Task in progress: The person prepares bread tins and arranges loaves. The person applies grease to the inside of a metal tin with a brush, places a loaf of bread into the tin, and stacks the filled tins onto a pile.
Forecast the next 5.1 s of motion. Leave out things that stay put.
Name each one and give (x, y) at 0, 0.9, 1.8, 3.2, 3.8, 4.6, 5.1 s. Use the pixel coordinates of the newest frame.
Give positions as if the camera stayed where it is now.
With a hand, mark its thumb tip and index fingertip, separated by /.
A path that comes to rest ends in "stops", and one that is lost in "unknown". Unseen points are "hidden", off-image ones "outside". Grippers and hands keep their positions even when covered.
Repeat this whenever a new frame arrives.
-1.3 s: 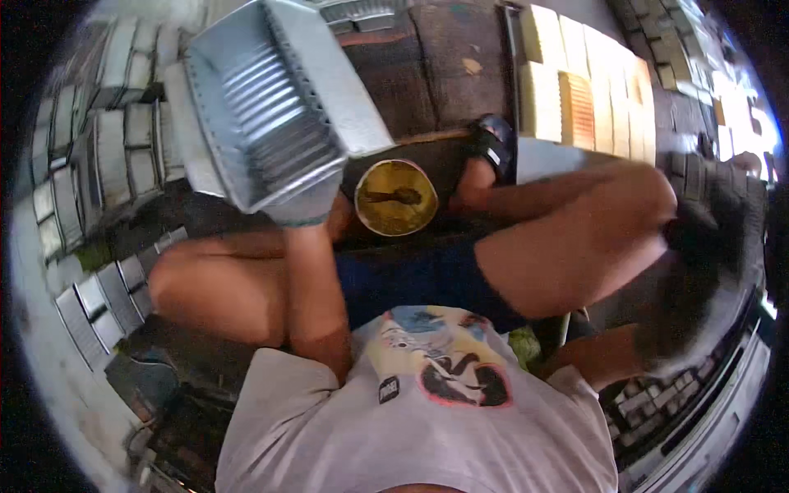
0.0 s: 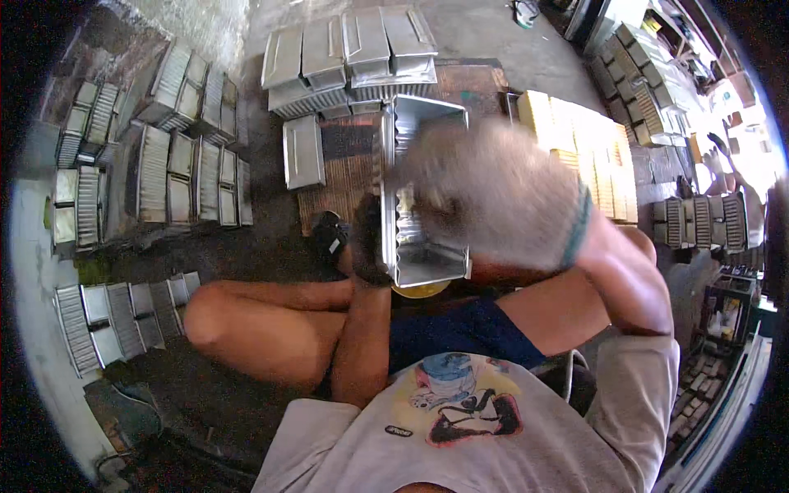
ribbed metal bread tin with lid: (425, 197) (396, 188) (386, 181) (348, 144) (190, 273) (224, 281) (224, 281)
grease brush: (417, 197) (401, 121) hidden (412, 266) stops
ribbed metal bread tin with lid: (302, 150) (302, 150) (302, 150) (302, 150) (302, 150) (306, 150) (420, 142)
left hand: (357, 210)/(380, 201) (360, 192)/(381, 176) (349, 196)/(371, 171) (360, 177)/(339, 152) (209, 282)/(180, 276) (302, 161)/(278, 148) (379, 163)/(375, 164)
right hand: (435, 243)/(412, 219) (445, 129)/(438, 121) (513, 177)/(514, 148) (365, 179)/(379, 112) (514, 39)/(494, 23) (563, 115)/(542, 91) (425, 189)/(420, 146)

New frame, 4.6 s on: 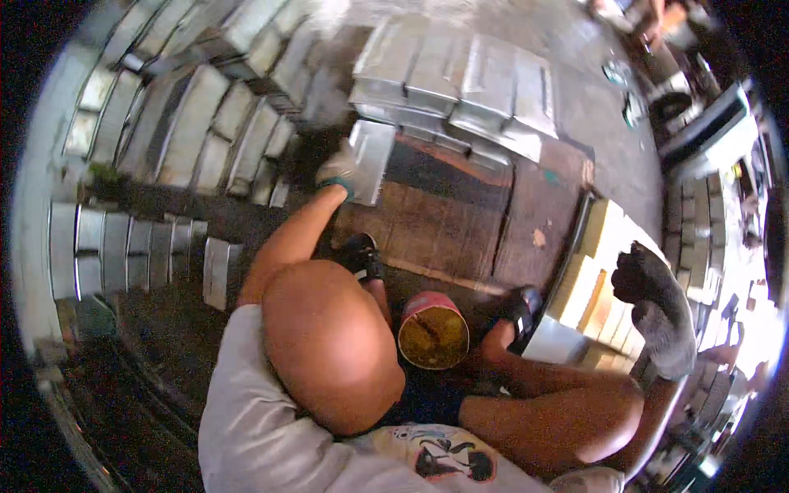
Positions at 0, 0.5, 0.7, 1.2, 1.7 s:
ribbed metal bread tin with lid: (370, 160) (485, 225) (527, 226) (563, 241) (582, 283)
left hand: (360, 166)/(341, 140) (442, 217)/(436, 213) (498, 243)/(495, 235) (507, 232)/(510, 217) (563, 191)/(570, 202)
right hand: (646, 302)/(637, 246) (478, 275)/(492, 225) (508, 268)/(540, 229) (557, 262)/(563, 236) (568, 296)/(584, 282)

